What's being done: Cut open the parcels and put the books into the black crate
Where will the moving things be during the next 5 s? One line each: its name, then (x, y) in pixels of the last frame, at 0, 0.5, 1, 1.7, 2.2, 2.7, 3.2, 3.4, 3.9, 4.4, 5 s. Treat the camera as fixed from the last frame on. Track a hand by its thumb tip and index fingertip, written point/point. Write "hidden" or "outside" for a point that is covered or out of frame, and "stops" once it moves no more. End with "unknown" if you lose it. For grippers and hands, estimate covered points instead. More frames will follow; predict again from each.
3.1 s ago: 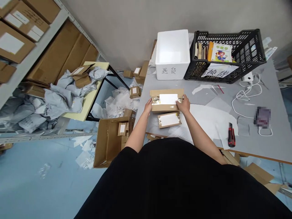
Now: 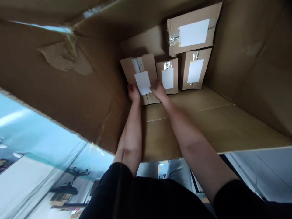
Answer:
large square cardboard parcel with white label: (142, 80) (149, 87) hidden outside outside outside outside stops
right hand: (149, 86)/(155, 77) (166, 106)/(178, 86) unknown

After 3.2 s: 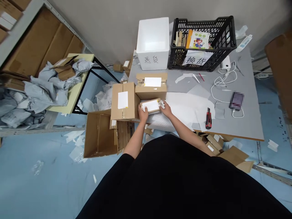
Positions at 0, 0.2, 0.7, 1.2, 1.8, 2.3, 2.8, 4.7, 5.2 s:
small flat cardboard parcel with white labels: (151, 106) (151, 107) (160, 104) (182, 105) (186, 107) (186, 107) (186, 108) (183, 110) (186, 108)
left hand: (146, 107)/(140, 104) (146, 106)/(141, 103) (154, 105)/(150, 99) (176, 105)/(174, 96) (184, 108)/(179, 100) (184, 108)/(179, 101) (176, 105)/(177, 105) (175, 113)/(176, 109) (177, 106)/(178, 105)
right hand: (160, 106)/(162, 101) (158, 108)/(160, 101) (169, 106)/(170, 98) (192, 109)/(196, 102) (198, 110)/(199, 104) (198, 111)/(200, 105) (204, 109)/(201, 106) (197, 114)/(194, 111) (203, 105)/(198, 110)

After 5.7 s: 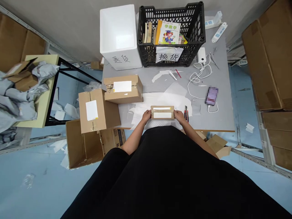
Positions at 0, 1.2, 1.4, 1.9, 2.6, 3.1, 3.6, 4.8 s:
right hand: (173, 110)/(171, 114) (176, 108)/(173, 110) (176, 107)/(174, 111) (174, 113)/(171, 115) (172, 115)/(171, 112) (175, 111)/(173, 112) (173, 108)/(174, 111) (179, 112)/(178, 110)

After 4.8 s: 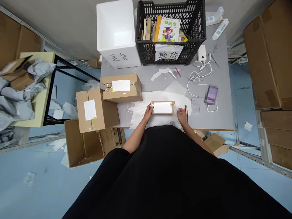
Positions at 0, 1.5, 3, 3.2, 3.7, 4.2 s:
red and black utility knife: (186, 113) (170, 108) (186, 106) (187, 107) (186, 114) (180, 115)
left hand: (152, 106)/(151, 104) (157, 111)/(153, 100) stops
right hand: (178, 111)/(177, 109) (165, 110)/(157, 107) (182, 109)/(174, 106) (185, 110)/(176, 106) (186, 116)/(185, 110) (179, 116)/(180, 114)

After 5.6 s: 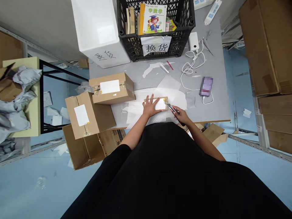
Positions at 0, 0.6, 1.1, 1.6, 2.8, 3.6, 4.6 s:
left hand: (163, 111)/(160, 98) (163, 112)/(160, 98) (157, 112)/(157, 98) (144, 100)/(147, 100) (148, 104)/(149, 103) (143, 102)/(145, 103) (143, 108)/(142, 105)
right hand: (173, 112)/(171, 106) (175, 116)/(174, 109) (175, 111)/(175, 103) (165, 111)/(165, 104) (164, 115)/(163, 110) (168, 108)/(167, 105) (175, 106)/(174, 103)

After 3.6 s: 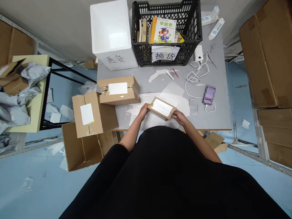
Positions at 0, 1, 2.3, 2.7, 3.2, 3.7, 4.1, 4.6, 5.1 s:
red and black utility knife: hidden (177, 114) (179, 119) (180, 120) (180, 123) (184, 124) (181, 116) (178, 116) (183, 119)
left hand: (149, 105)/(150, 106) (148, 111)/(147, 109) (163, 118)/(160, 106) (163, 118)/(160, 106) (164, 119)/(159, 106) (163, 118)/(159, 106) (159, 116)/(156, 107) (146, 116)/(148, 110) (149, 117)/(150, 109)
right hand: (172, 113)/(172, 110) (179, 111)/(177, 109) (176, 117)/(175, 109) (176, 118)/(175, 111) (176, 122)/(174, 114) (182, 121)/(181, 114) (181, 118)/(182, 111) (177, 116)/(175, 110) (170, 114)/(169, 108)

